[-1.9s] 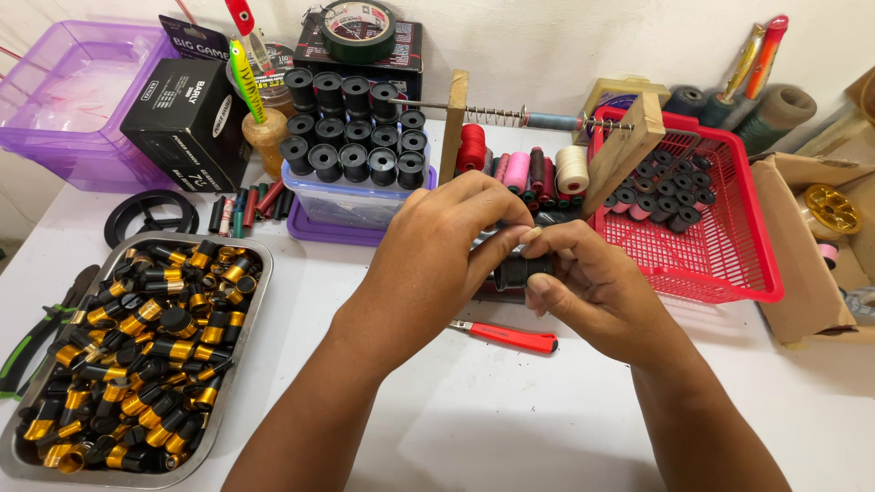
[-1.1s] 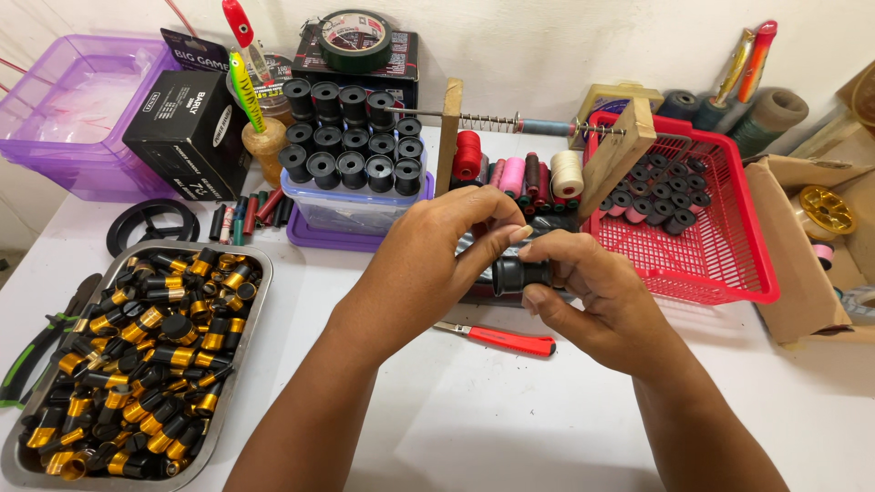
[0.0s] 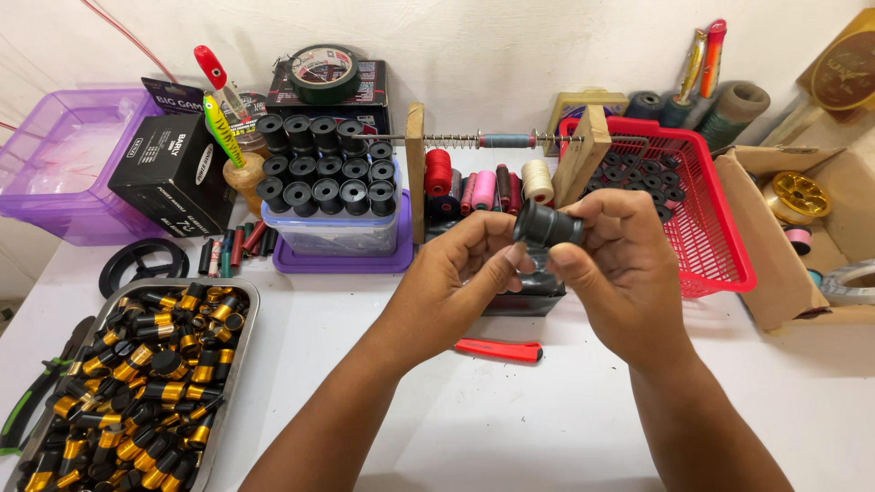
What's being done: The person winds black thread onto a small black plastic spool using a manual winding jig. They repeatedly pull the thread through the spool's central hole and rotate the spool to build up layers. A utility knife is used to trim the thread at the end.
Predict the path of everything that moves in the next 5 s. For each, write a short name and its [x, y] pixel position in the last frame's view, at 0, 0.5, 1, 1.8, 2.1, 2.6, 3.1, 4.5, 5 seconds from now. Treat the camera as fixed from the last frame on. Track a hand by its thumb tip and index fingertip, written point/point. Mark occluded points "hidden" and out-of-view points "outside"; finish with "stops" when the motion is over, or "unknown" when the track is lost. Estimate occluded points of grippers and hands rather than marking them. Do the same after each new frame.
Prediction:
small black plastic spool: [548, 227] [539, 213] [507, 229] [578, 339] [579, 339] hidden hidden [541, 255] [654, 265]
thin strand of thread: hidden hidden hidden [523, 242] [525, 242] [529, 246] [540, 252] hidden hidden
left hand: [520, 254]/[530, 242] [522, 251]/[535, 231] [515, 238]/[512, 238] [575, 323]/[557, 327] [576, 321]/[574, 326] [572, 326]/[574, 330] [584, 344]/[594, 340] [546, 278]/[558, 249] [558, 298]/[552, 258]
right hand: [561, 250]/[581, 219] [545, 242]/[575, 211] [497, 248]/[531, 233] [562, 400]/[548, 289] [567, 392]/[559, 296] [572, 358]/[559, 301] [597, 331]/[561, 307] [544, 289]/[556, 232] [660, 290]/[680, 234]

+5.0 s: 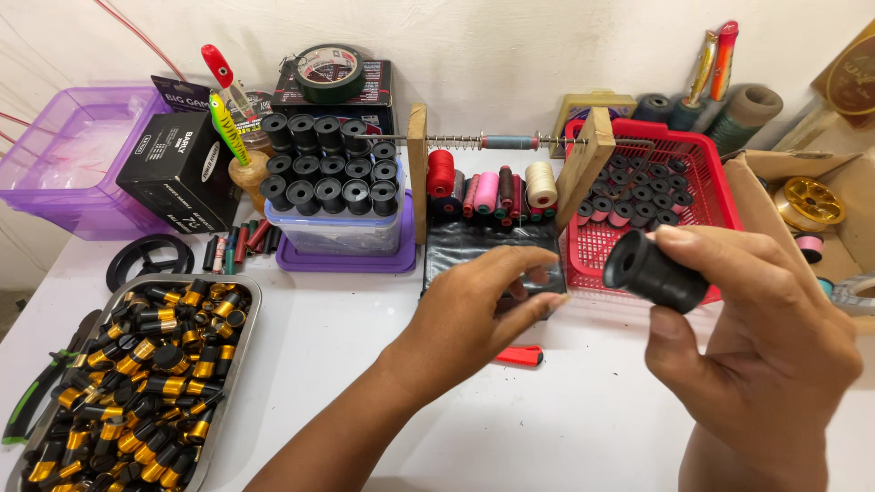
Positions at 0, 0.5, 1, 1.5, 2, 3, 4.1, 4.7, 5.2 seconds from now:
small black plastic spool: [655, 272] [755, 214] [712, 196] [590, 252] [573, 295] [694, 326] [588, 213] [528, 262] [523, 290]
thin strand of thread: hidden hidden [528, 299] [468, 251] [462, 235] [532, 261] [540, 295] [479, 252] [459, 240]
left hand: [558, 303]/[553, 262] [513, 296]/[501, 266] [493, 325]/[484, 324] [438, 255]/[438, 261] [410, 202]/[418, 206] [499, 246]/[492, 250] [528, 335]/[526, 340] [448, 251]/[451, 255] [429, 209]/[436, 216]
right hand: [660, 297]/[682, 241] [758, 247]/[804, 179] [726, 220]/[740, 174] [613, 253]/[585, 230] [602, 299]/[562, 279] [751, 351]/[721, 293] [610, 220]/[605, 199] [550, 278]/[535, 257] [547, 314]/[532, 287]

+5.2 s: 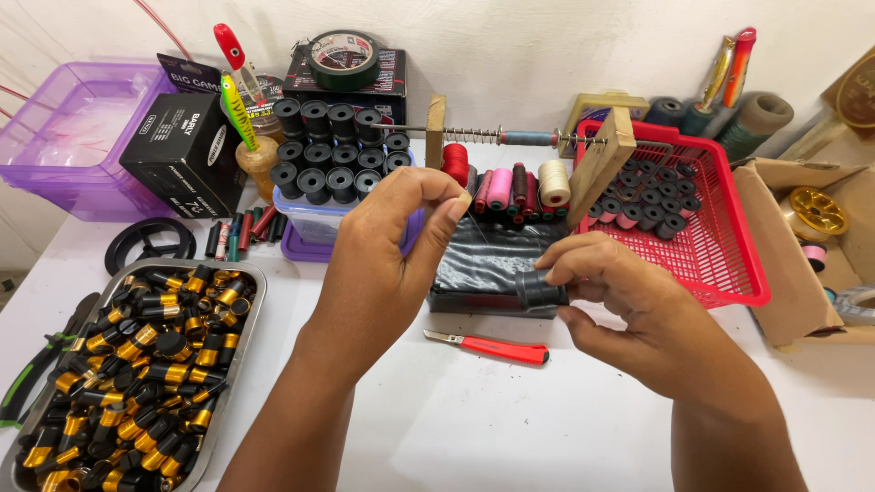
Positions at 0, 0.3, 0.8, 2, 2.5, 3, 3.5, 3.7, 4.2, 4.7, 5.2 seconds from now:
small black plastic spool: [541, 288] [543, 311] [728, 310] [582, 235] [547, 273] [539, 301] [553, 322] [619, 359] [734, 230] [621, 221] [544, 276]
thin strand of thread: [481, 235] [482, 235] [559, 259] [542, 284] [505, 253] [487, 242] [493, 254] [518, 259] [528, 241] [563, 288] [511, 261]
left hand: [457, 201]/[462, 209] [458, 195]/[462, 208] [521, 245]/[507, 280] [536, 325]/[522, 332] [481, 247]/[483, 245] [466, 213]/[468, 218] [460, 203]/[462, 207] [470, 213]/[477, 217] [545, 335]/[552, 292] [549, 348]/[540, 349] [492, 260]/[493, 262]
right hand: [564, 313]/[551, 286] [566, 333]/[555, 308] [783, 347]/[779, 285] [599, 249]/[595, 223] [557, 302]/[550, 273] [559, 319]/[544, 285] [579, 344]/[562, 318] [651, 388]/[648, 351] [783, 249]/[777, 215] [644, 228]/[643, 209] [560, 303]/[553, 261]

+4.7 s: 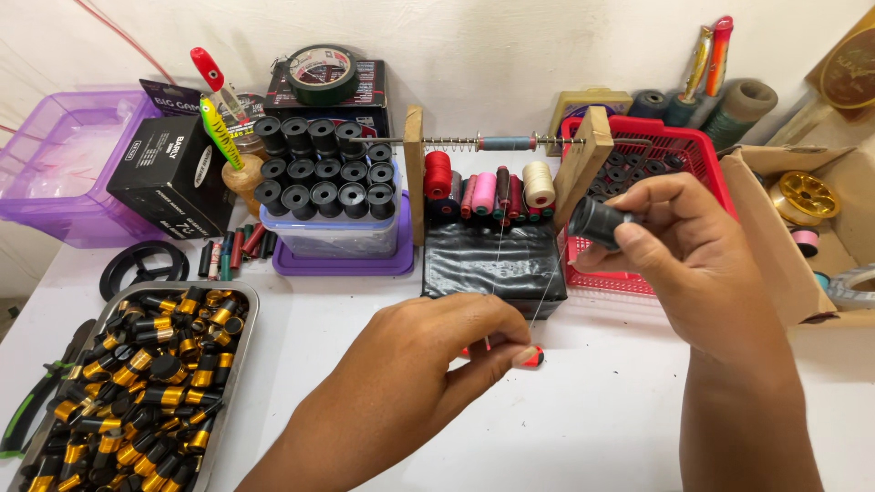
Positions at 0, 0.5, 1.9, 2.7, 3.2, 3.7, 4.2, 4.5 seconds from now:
small black plastic spool: [602, 223] [528, 282] [661, 224] [579, 226] [521, 285] [544, 346] [673, 423] [725, 273]
thin strand of thread: [544, 294] [491, 271] [488, 255] [543, 296] [489, 265] [491, 300] [515, 324] [517, 314]
left hand: [529, 357]/[521, 358] [465, 275]/[468, 275] [551, 350]/[555, 323] [531, 347]/[530, 352] [465, 261]/[463, 264] [462, 239]/[451, 262] [459, 282]/[444, 300] [534, 299]/[479, 324]
right hand: [624, 229]/[622, 210] [546, 308]/[536, 267] [699, 239]/[689, 199] [605, 228]/[596, 211] [544, 310]/[536, 276] [575, 361]/[557, 337] [731, 427]/[693, 394] [783, 275]/[749, 242]

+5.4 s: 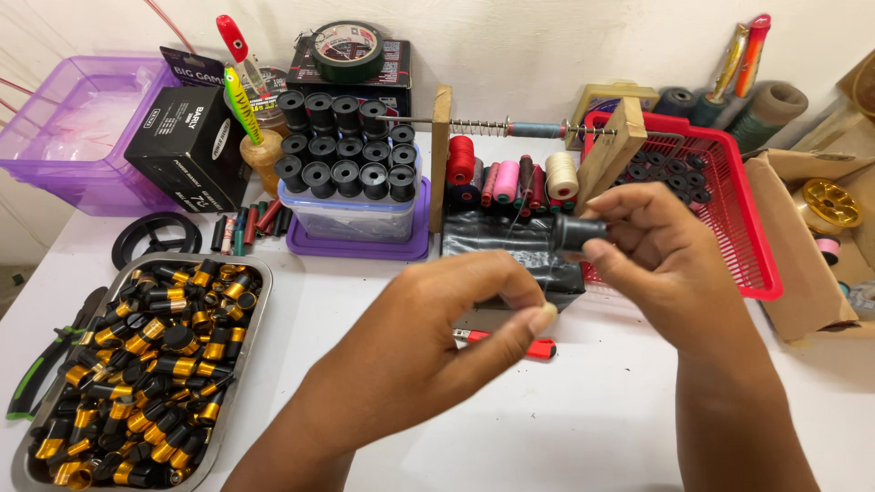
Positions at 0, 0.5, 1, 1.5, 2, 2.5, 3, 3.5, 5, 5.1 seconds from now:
small black plastic spool: [580, 235] [538, 296] [654, 381] [747, 228] [641, 199] [553, 252] [550, 288] [695, 329] [634, 196] [622, 205]
thin strand of thread: [551, 273] [503, 240] [536, 289] [558, 285] [576, 283] [521, 258] [500, 240] [563, 273] [579, 277] [572, 279]
left hand: [547, 318]/[535, 330] [479, 214]/[472, 231] [502, 227]/[501, 263] [561, 303]/[552, 274] [575, 363]/[565, 332] [506, 273]/[503, 275] [481, 208]/[482, 210] [517, 234]/[521, 238] [579, 357]/[561, 350] [564, 339]/[555, 343]
right hand: [591, 248]/[597, 215] [551, 322]/[540, 288] [693, 401]/[671, 358] [787, 251]/[781, 202] [660, 213]/[658, 184] [562, 280]/[559, 243] [567, 314]/[554, 287] [759, 348]/[729, 302] [666, 196]/[655, 183] [644, 208]/[639, 189]

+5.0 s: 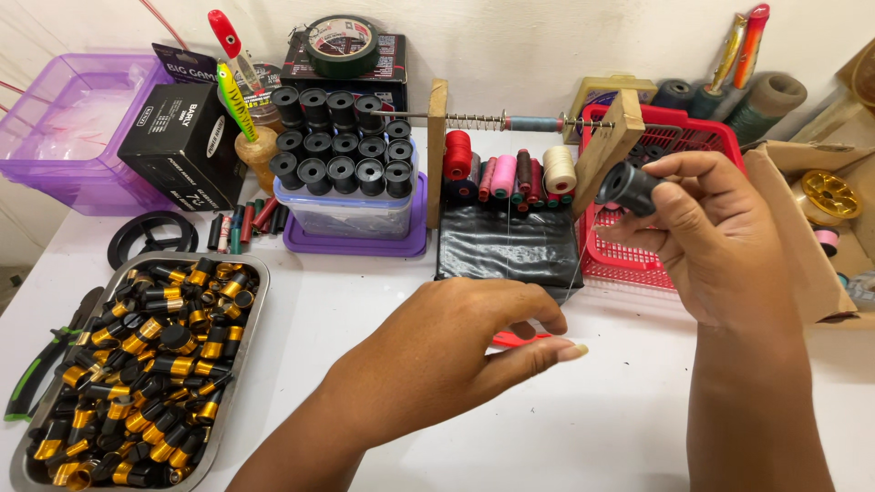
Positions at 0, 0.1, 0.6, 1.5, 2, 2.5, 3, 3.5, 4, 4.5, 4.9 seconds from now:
small black plastic spool: [632, 189] [620, 198] [548, 260] [578, 339] [771, 348] [745, 195] [670, 196] [586, 217] [525, 265] [521, 299] [626, 391]
thin strand of thread: [577, 271] [570, 273] [513, 236] [509, 259] [586, 256] [551, 264] [522, 270] [544, 281] [500, 230] [493, 225] [523, 288]
left hand: [577, 351]/[559, 345] [562, 333]/[552, 337] [487, 234]/[487, 237] [463, 188]/[472, 206] [508, 229]/[518, 233] [568, 360]/[553, 349] [568, 392]/[556, 360] [536, 330]/[533, 342] [482, 254]/[474, 266] [466, 224]/[464, 232] [490, 226]/[485, 252]
right hand: [664, 188]/[653, 175] [642, 201]/[637, 182] [562, 286]/[553, 246] [600, 361]/[586, 327] [827, 377]/[810, 306] [787, 215]/[778, 176] [700, 210]/[696, 177] [597, 234]/[601, 207] [537, 291]/[536, 258] [535, 325]/[528, 289] [672, 405]/[629, 362]

